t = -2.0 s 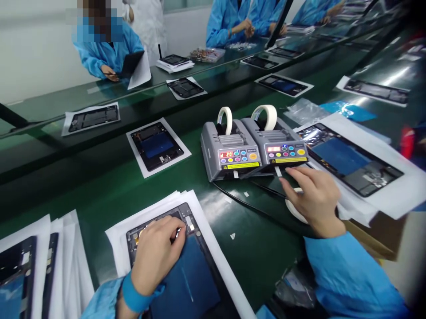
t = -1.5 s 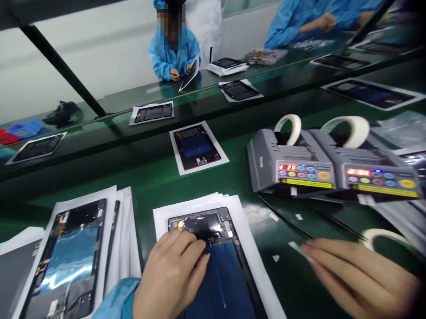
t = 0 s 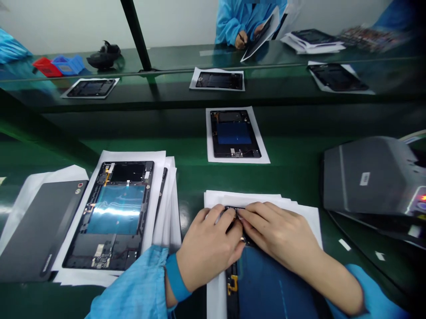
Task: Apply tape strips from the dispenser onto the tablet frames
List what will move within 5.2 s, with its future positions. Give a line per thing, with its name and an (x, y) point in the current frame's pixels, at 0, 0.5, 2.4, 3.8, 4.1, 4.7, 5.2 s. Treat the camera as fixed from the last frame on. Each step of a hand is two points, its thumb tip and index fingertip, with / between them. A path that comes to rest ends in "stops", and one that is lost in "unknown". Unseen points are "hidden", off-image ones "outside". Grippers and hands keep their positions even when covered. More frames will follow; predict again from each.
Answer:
black tablet frame with blue battery on white sheet: (276, 279) (276, 279) (79, 241) (121, 210) stops
black tablet frame with blue battery on white sheet: hidden hidden (260, 284) (296, 299) (282, 293) (281, 283) (281, 283)
small white tape strip: (238, 212) (233, 211) (44, 178) (97, 168) stops
small white tape strip: hidden (425, 228) (425, 228) (425, 228) (425, 228) outside (312, 236)
left hand: (244, 240)/(240, 224) (229, 212)/(225, 198) (20, 185)/(42, 175) (272, 316)/(269, 285) (263, 308)/(257, 279) (295, 283)/(301, 275) (307, 235)/(298, 239)
right hand: (246, 218)/(242, 214) (251, 232)/(237, 219) (257, 264)/(243, 250) unknown

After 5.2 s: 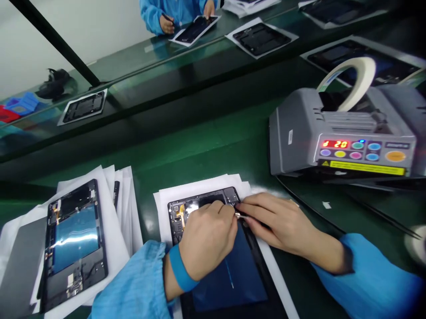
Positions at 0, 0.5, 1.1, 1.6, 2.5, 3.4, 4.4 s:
small white tape strip: (238, 215) (241, 224) (236, 217) (234, 207) (230, 204) (235, 207) hidden
small white tape strip: hidden hidden hidden hidden hidden outside (162, 219)
left hand: (234, 215)/(231, 220) (229, 214)/(232, 221) (229, 215)/(228, 221) (229, 214)/(228, 223) (226, 212)/(227, 219) (225, 210)/(228, 216) (182, 244)/(182, 222)
right hand: (247, 215)/(237, 208) (247, 222)/(237, 211) (244, 219)/(236, 212) (243, 211)/(239, 208) (238, 210)/(236, 210) outside (187, 212)/(184, 210)

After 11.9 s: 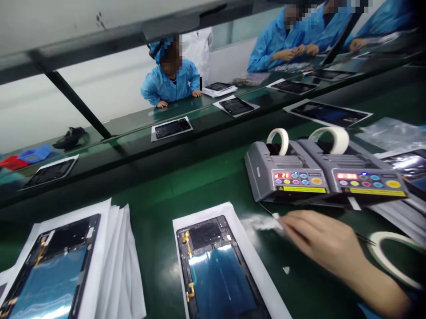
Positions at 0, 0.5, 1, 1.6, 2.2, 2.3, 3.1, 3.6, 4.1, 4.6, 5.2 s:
small white tape strip: (276, 216) (236, 240) (233, 237) (235, 246) (234, 246) (235, 246) (233, 248) (231, 232) stops
right hand: (282, 221)/(279, 221) (245, 241)/(238, 238) (240, 241)/(232, 233) (239, 247)/(231, 232) (240, 247)/(232, 236) (240, 247)/(233, 237) (240, 249)/(233, 238) (236, 233)/(235, 228) (236, 234)/(234, 229) (234, 232)/(233, 231) (242, 253)/(231, 237)

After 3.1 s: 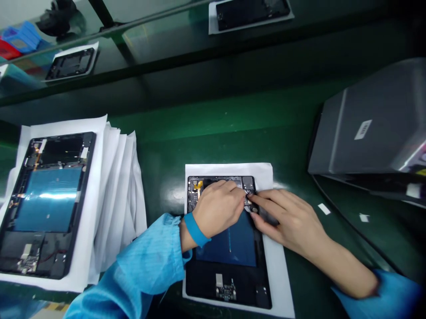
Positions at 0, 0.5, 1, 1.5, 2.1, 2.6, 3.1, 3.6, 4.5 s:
small white tape strip: (247, 208) (251, 192) (250, 193) (249, 191) stops
small white tape strip: outside outside outside outside outside outside (278, 222) (200, 182) (196, 185)
left hand: (244, 198)/(240, 203) (242, 198)/(239, 202) (244, 197)/(240, 202) (243, 197)/(240, 201) (241, 192)/(240, 195) (242, 187)/(241, 194) (207, 216)/(203, 196) (204, 210)/(201, 187) (201, 208)/(198, 194)
right hand: (254, 211)/(250, 198) (257, 196)/(257, 189) (256, 195)/(255, 189) (255, 194)/(253, 191) (255, 215)/(248, 197) outside (289, 230)/(280, 219) (205, 184)/(202, 179) (200, 188)/(198, 184)

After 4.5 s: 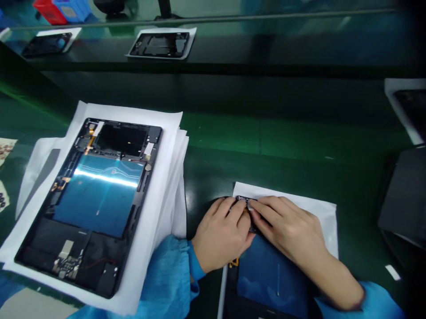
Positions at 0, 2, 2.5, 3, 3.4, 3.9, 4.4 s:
black tablet frame with blue battery on white sheet: hidden hidden hidden outside (276, 267) (273, 266) (273, 266)
small white tape strip: (250, 204) (248, 194) (248, 194) (248, 194) hidden hidden hidden
small white tape strip: outside outside outside outside outside outside (347, 240)
left hand: (256, 233)/(249, 214) (255, 220)/(253, 200) (260, 226)/(264, 208) unknown

